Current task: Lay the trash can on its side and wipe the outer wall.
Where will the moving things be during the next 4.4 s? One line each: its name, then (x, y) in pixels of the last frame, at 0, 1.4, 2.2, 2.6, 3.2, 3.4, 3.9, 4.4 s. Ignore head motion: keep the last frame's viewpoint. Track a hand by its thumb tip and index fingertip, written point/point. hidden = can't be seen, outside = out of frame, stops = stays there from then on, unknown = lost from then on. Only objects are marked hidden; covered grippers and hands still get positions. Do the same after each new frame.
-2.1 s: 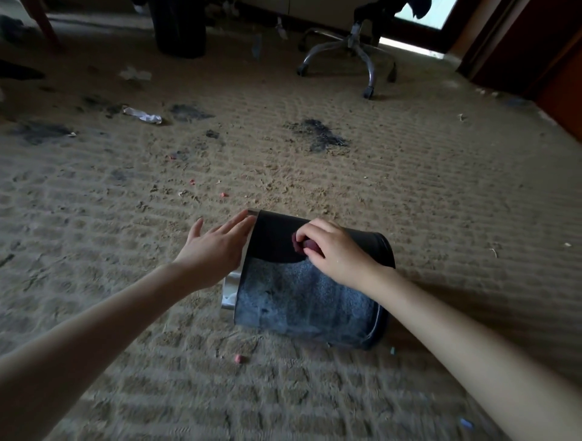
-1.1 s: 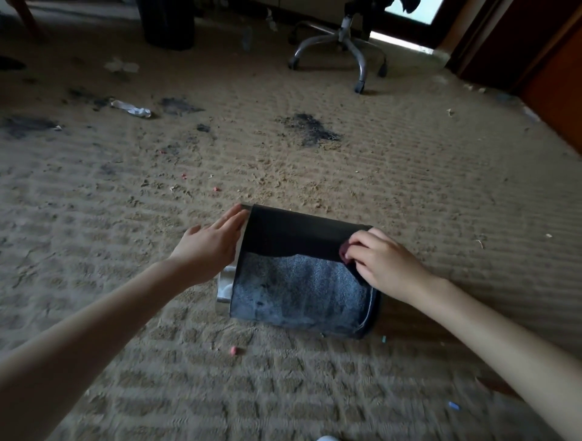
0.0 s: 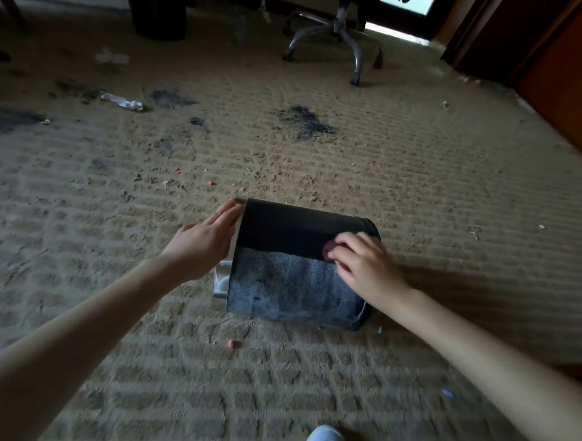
maroon cleaning cloth: (331, 250) (368, 249) (391, 266) (366, 224) (374, 280) (361, 230) (370, 270) (362, 291)
left hand: (234, 226)/(243, 199) (232, 230)/(241, 202) (231, 247)/(232, 260) (226, 231)/(224, 207) (228, 228)/(232, 201) stops
right hand: (339, 267)/(332, 256) (379, 260)/(372, 257) (381, 260)/(388, 254) (358, 230)/(365, 214) (374, 286)/(362, 263) (363, 232)/(355, 221) (372, 276)/(363, 265) (364, 299)/(355, 287)

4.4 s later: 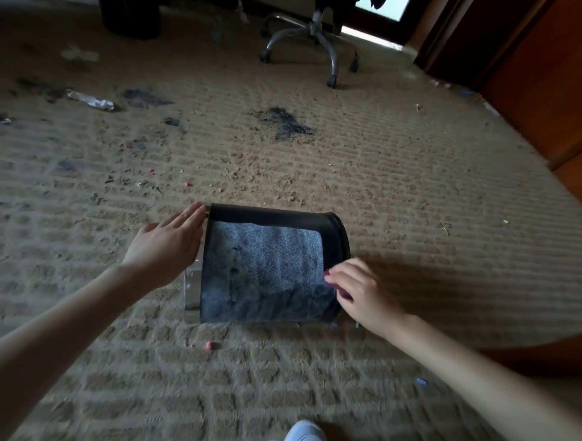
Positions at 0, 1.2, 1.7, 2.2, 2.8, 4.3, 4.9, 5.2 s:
maroon cleaning cloth: (336, 286) (324, 243) (318, 225) (323, 295) (312, 277) (297, 267) (286, 220) (293, 273)
right hand: (339, 294)/(329, 282) (326, 245)/(313, 238) (318, 226)/(306, 225) (322, 296)/(311, 288) (313, 281)/(305, 277) (299, 266)/(290, 263) (290, 221)/(279, 222) (293, 269)/(282, 267)

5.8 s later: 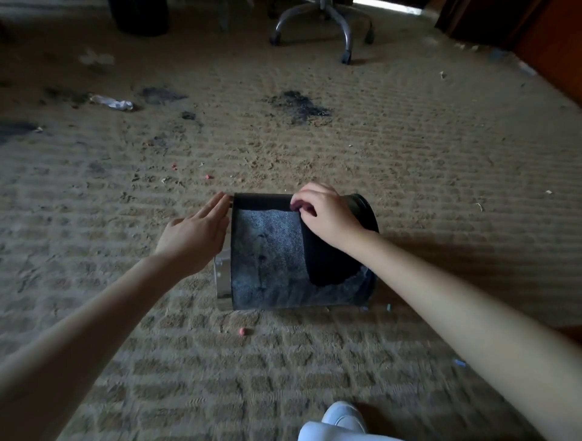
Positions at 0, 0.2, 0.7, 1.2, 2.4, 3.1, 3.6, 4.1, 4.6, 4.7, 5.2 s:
maroon cleaning cloth: (302, 206) (308, 234) (312, 228) (300, 246) (299, 275) (270, 204) (280, 266) (317, 217) (292, 209) (286, 202) (292, 204)
left hand: (227, 216)/(230, 190) (227, 214)/(230, 189) (227, 215)/(230, 189) (227, 218)/(231, 191) (227, 219)/(230, 191) (227, 217)/(230, 191) (227, 216)/(230, 191) (245, 191)/(254, 188) (268, 173)/(265, 185) (255, 163)/(263, 179) (291, 182)/(291, 191)
right hand: (306, 209)/(295, 210) (309, 234)/(299, 233) (314, 226)/(303, 224) (302, 245)/(292, 244) (297, 269)/(286, 267) (272, 199)/(261, 199) (285, 267)/(273, 262) (318, 197)/(313, 197) (301, 166)/(274, 191) (294, 172)/(277, 191) (285, 186)/(274, 180)

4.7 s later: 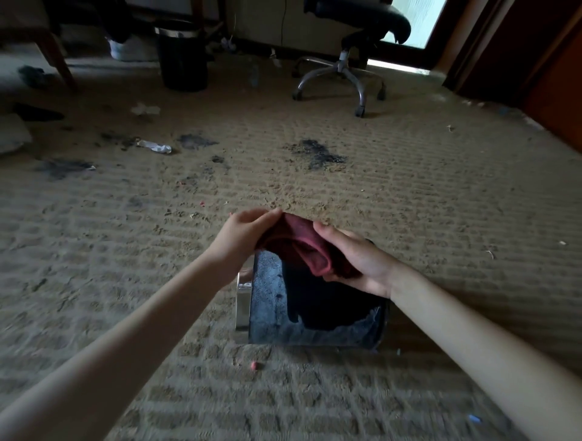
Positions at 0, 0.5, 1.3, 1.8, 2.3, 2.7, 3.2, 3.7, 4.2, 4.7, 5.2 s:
black trash can with metal rim: (312, 296) (312, 296) (312, 290) (312, 288) stops
maroon cleaning cloth: (305, 246) (309, 248) (292, 245) (284, 252) (289, 268) (288, 291) (277, 256) (292, 235) (274, 307) (270, 236) (289, 277)
left hand: (280, 212)/(286, 225) (310, 230)/(309, 236) (250, 284)/(251, 236) (249, 282)/(255, 235) (249, 279)/(254, 234) (251, 270)/(255, 227) (250, 273)/(255, 230) (248, 277)/(252, 233) (250, 277)/(256, 233) (250, 276)/(256, 234) (246, 278)/(256, 233)
right hand: (312, 222)/(297, 236) (304, 232)/(295, 226) (294, 246)/(291, 232) (296, 257)/(286, 253) (299, 274)/(288, 270) (297, 289)/(290, 290) (285, 257)/(277, 261) (292, 237)/(280, 237) (282, 307)/(271, 306) (274, 237)/(262, 237) (282, 268)/(273, 263)

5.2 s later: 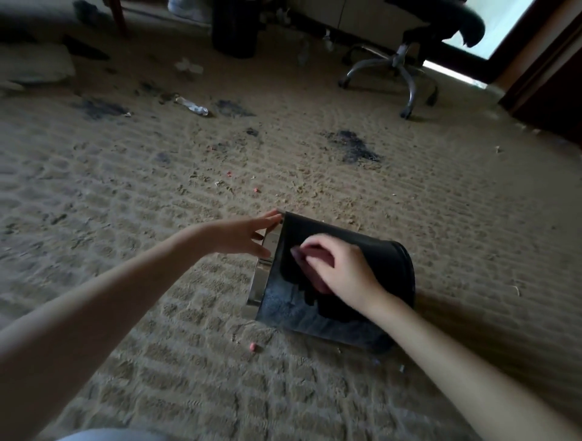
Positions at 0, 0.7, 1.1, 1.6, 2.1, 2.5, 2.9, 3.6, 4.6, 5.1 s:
maroon cleaning cloth: (314, 266) (289, 239) (336, 262) (404, 285) (413, 258) (337, 212) (293, 221) (283, 225) (291, 246) (312, 256)
left hand: (266, 258)/(284, 214) (266, 256)/(282, 215) (272, 236)/(268, 216) (266, 252)/(257, 257) (271, 240)/(261, 252) (272, 245)/(275, 214) (271, 257)/(275, 218) stops
right hand: (308, 256)/(300, 248) (289, 236)/(282, 232) (338, 248)/(333, 240) (409, 272)/(407, 262) (421, 237)/(419, 239) (338, 193)/(343, 195) (298, 218)/(287, 208) (282, 224)/(280, 219) (293, 250)/(293, 247) (314, 265)/(309, 258)

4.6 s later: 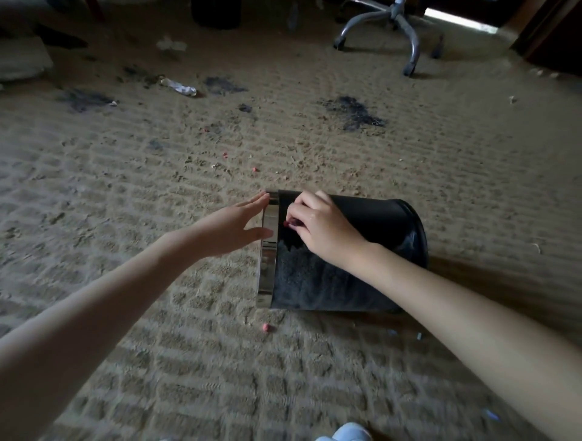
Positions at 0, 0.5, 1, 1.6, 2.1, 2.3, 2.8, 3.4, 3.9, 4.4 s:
black trash can with metal rim: (342, 253) (344, 253) (340, 252) (342, 252) (342, 252) (339, 252) (343, 253) (341, 240) (336, 260) (341, 257)
maroon cleaning cloth: (293, 223) (316, 231) (397, 253) (315, 240) (436, 222) (402, 247) (411, 224) (429, 288) (440, 286) (403, 216)
left hand: (274, 232)/(273, 191) (274, 234)/(273, 191) (273, 231)/(272, 190) (274, 233)/(273, 190) (282, 252)/(274, 187) (284, 262)/(272, 186) (283, 258)/(274, 184) (270, 240)/(268, 252) (266, 233)/(259, 246) (274, 227)/(278, 192)
right hand: (296, 227)/(296, 223) (319, 240)/(312, 233) (405, 266)/(397, 258) (322, 246)/(315, 247) (430, 225)/(431, 212) (405, 263)/(399, 247) (411, 224)/(409, 219) (425, 272)/(421, 264) (421, 257)/(422, 256) (396, 212)/(394, 216)

